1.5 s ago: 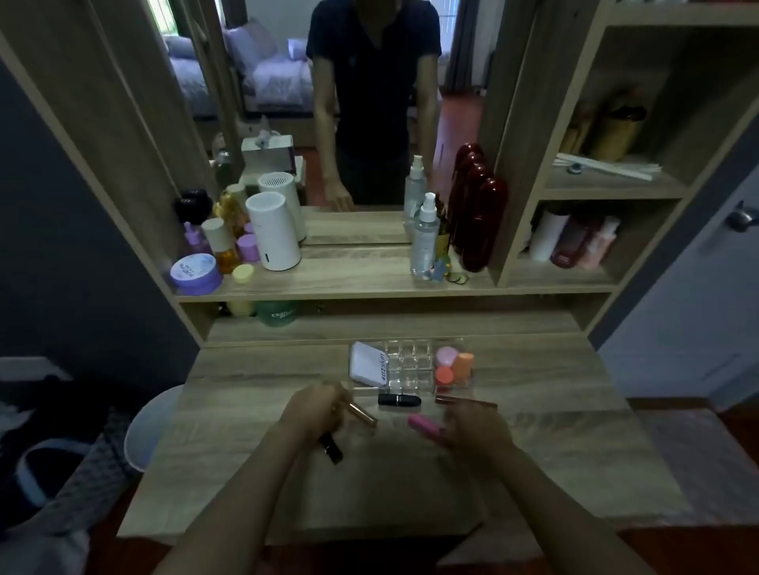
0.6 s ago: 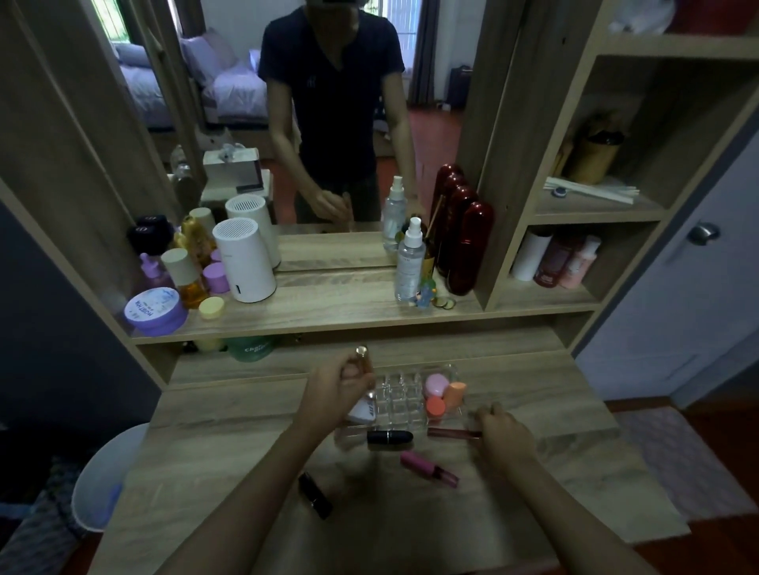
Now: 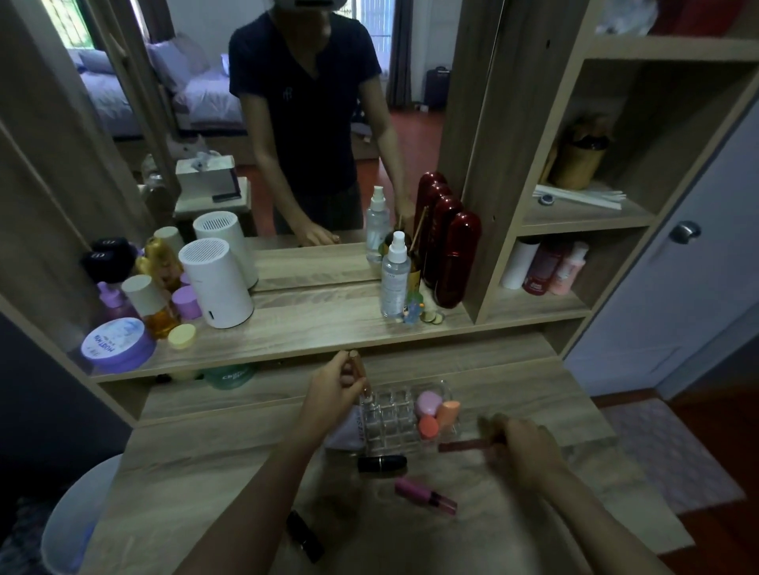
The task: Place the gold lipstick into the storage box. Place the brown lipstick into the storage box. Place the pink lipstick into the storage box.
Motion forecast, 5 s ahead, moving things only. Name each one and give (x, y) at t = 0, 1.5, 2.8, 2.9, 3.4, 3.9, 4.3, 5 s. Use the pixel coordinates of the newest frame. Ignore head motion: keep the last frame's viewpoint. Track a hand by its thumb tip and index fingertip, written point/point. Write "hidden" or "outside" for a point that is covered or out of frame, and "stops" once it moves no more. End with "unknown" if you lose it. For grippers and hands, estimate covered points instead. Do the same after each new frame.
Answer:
gold lipstick: (359, 371) (372, 385) stops
brown lipstick: (467, 445) (389, 386) stops
pink lipstick: (426, 494) (426, 494) (421, 391) (423, 374) (404, 388) (404, 397) (405, 406) (411, 394)
square black lipstick: (305, 537) (305, 537) (305, 537) (305, 537) (305, 537) (305, 537) (305, 537) (349, 478)
left hand: (362, 379)/(361, 365) (367, 396)/(370, 381) (362, 427)/(368, 433) (369, 443)/(374, 444) (351, 468)/(361, 458) (352, 481)/(363, 455) (325, 497)/(340, 483) (345, 483)/(344, 470)
right hand: (491, 444)/(485, 428) (394, 387)/(386, 381) (430, 396)/(432, 393) (430, 371)/(433, 367) (410, 384)/(409, 368) (410, 391)/(407, 382) (392, 393)/(389, 366) (393, 471)/(389, 460)

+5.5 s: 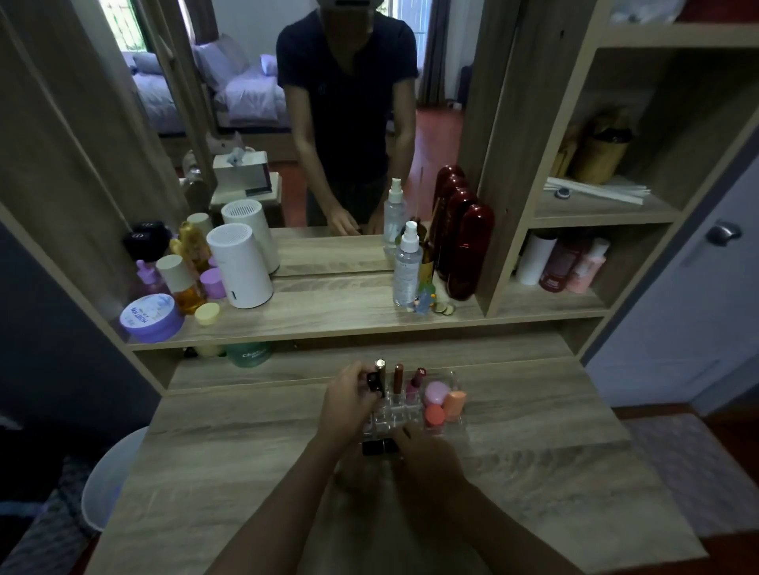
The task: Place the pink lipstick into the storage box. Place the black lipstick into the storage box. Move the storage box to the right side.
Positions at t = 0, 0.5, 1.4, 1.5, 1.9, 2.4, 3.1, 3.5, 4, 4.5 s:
square black lipstick: (375, 384) (377, 399) stops
rounded black lipstick: (381, 447) (373, 447) (401, 388) (398, 392) (395, 399) stops
left hand: (378, 394)/(378, 379) (379, 403)/(382, 389) (382, 406)/(379, 392) (383, 403)/(379, 393) (381, 402)/(379, 395) (394, 366)/(387, 341) (404, 368)/(406, 360) (403, 374)/(406, 363) (348, 357)/(350, 347) (328, 420)/(335, 421)
right hand: (389, 447)/(385, 426) (386, 505)/(393, 475) (399, 385)/(393, 376) (399, 387)/(393, 380) (403, 396)/(399, 387) (423, 363)/(422, 351) (409, 374)/(407, 365) (410, 375)/(408, 368) (465, 359)/(462, 351) (459, 411)/(457, 417)

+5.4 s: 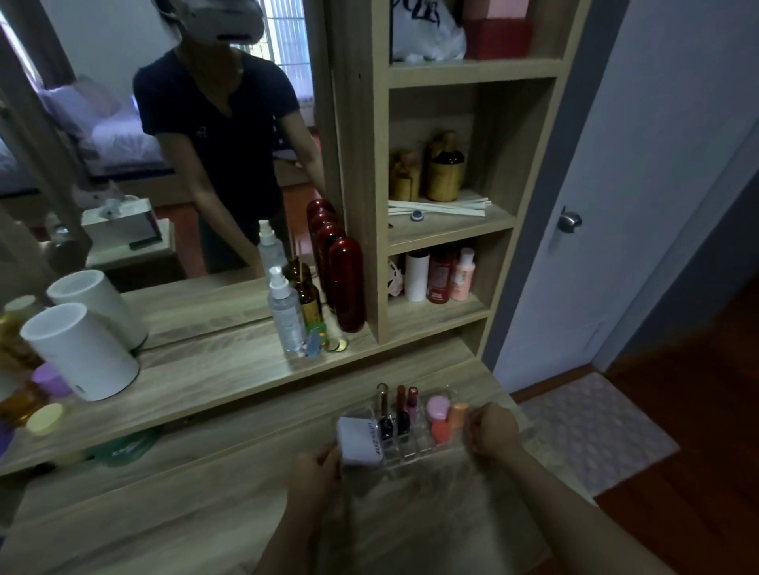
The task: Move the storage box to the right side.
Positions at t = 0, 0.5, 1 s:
gold lipstick: (383, 398) (422, 377) (427, 374)
brown lipstick: (401, 400) (440, 381) (445, 376)
pink lipstick: (413, 401) (450, 386) (453, 381)
square black lipstick: (387, 427) (427, 402) (431, 398)
rounded black lipstick: (403, 422) (440, 403) (444, 397)
clear acrylic storage box: (402, 432) (439, 411) (443, 408)
left hand: (341, 449)/(350, 470) (376, 416)/(386, 432) (381, 416)/(390, 425)
right hand: (470, 419)/(472, 421) (507, 418)/(506, 418) (513, 406)/(512, 407)

